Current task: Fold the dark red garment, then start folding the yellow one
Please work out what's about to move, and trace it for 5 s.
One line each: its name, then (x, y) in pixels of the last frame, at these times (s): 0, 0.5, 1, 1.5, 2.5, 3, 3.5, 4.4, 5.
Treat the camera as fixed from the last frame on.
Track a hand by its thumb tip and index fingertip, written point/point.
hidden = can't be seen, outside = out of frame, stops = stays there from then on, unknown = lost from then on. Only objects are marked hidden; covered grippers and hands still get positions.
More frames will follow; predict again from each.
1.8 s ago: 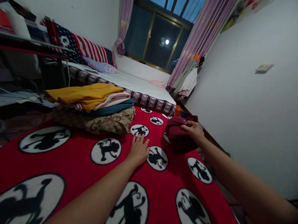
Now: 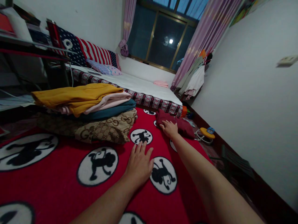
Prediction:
yellow garment: (78, 97) (78, 97) (78, 97) (78, 97) (88, 92) (90, 94) (80, 216) (121, 183) outside
left hand: (153, 158)/(152, 148) (153, 158)/(152, 147) (153, 158)/(152, 147) (152, 158)/(151, 148) (82, 85)/(81, 83) (97, 89)/(91, 87) unknown
right hand: (159, 126)/(161, 121) (177, 125)/(185, 123) (169, 141)/(177, 138) (154, 157)/(160, 148) (158, 158)/(158, 152) (157, 158)/(157, 153) (202, 149)/(185, 144) (187, 169)/(190, 147) outside/(117, 189)

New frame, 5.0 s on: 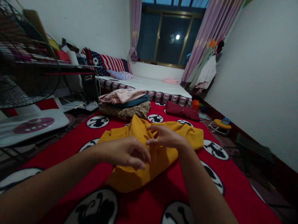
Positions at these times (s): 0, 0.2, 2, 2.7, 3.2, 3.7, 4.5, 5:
yellow garment: (151, 152) (151, 151) (178, 118) (178, 127) (159, 132) (160, 131) (161, 133) (169, 138)
left hand: (145, 164)/(150, 163) (133, 124)/(133, 123) unknown
right hand: (146, 142)/(146, 130) (140, 151)/(141, 146) (191, 109)/(194, 104) (181, 121)/(182, 113) (179, 124)/(181, 119) (176, 131)/(180, 130) (183, 132)/(190, 132) (208, 138)/(212, 136)

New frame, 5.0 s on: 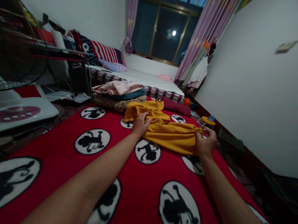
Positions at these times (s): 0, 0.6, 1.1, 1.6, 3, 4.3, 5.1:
yellow garment: (165, 129) (164, 128) (164, 128) (151, 137) (153, 149) (168, 136) (172, 129)
left hand: (150, 119)/(150, 114) (148, 119)/(150, 118) (143, 134)/(144, 135) (117, 149)/(117, 150) (133, 134)/(132, 118) (148, 108)/(148, 103) (137, 133)/(143, 130)
right hand: (199, 129)/(203, 128) (165, 134)/(166, 133) (171, 132)/(173, 134) (175, 134)/(177, 132) (184, 127)/(178, 127) (186, 109)/(188, 102) (197, 122)/(192, 120)

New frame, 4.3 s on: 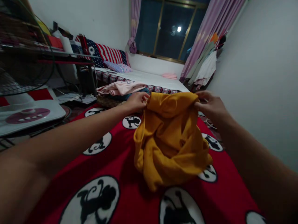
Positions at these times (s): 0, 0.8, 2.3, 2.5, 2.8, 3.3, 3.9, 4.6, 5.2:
yellow garment: (170, 138) (174, 131) (153, 145) (154, 144) (156, 145) (157, 126) (156, 129) (160, 132) (165, 137)
left hand: (149, 109)/(149, 104) (137, 135)/(144, 132) (116, 126)/(118, 125) (143, 122)/(148, 111) unknown
right hand: (190, 109)/(193, 101) (202, 124)/(197, 121) (204, 152)/(200, 145) (194, 148)/(192, 136) (197, 141)/(195, 144) (200, 118)/(202, 111) (189, 138)/(180, 131) (206, 165)/(196, 159) (216, 152)/(217, 150)

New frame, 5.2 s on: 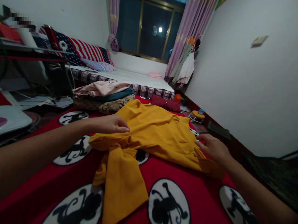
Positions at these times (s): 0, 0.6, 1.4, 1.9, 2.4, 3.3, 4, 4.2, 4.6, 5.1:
yellow garment: (151, 134) (155, 134) (157, 134) (157, 134) (157, 136) (151, 125) (164, 129) (165, 129) (164, 129) (162, 129)
left hand: (127, 132)/(126, 134) (143, 141)/(146, 131) (147, 141)/(149, 130) (147, 141)/(149, 131) (137, 126)/(143, 124) (119, 115)/(123, 118) (120, 134)/(121, 131) (120, 140)/(120, 137) (119, 120)/(120, 122) (126, 113)/(130, 110)
right hand: (196, 141)/(196, 140) (199, 136)/(196, 135) (188, 112)/(190, 113) (146, 117)/(147, 112) unknown

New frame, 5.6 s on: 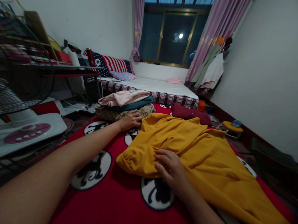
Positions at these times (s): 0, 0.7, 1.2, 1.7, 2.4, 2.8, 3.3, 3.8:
yellow garment: (189, 152) (188, 148) (193, 154) (193, 154) (191, 155) (188, 151) (180, 145) (175, 143)
left hand: (139, 125)/(141, 126) (136, 120)/(137, 120) (160, 126)/(159, 122) (159, 128)/(159, 123) (136, 148)/(131, 146) (140, 133)/(137, 131) (142, 133)/(141, 133) (134, 124)/(134, 123)
right hand: (157, 164)/(154, 158) (152, 172)/(150, 159) (155, 170)/(150, 159) (148, 174)/(149, 152) (183, 149)/(183, 152) (182, 155)/(186, 161) (185, 147)/(181, 137) (195, 120)/(200, 110)

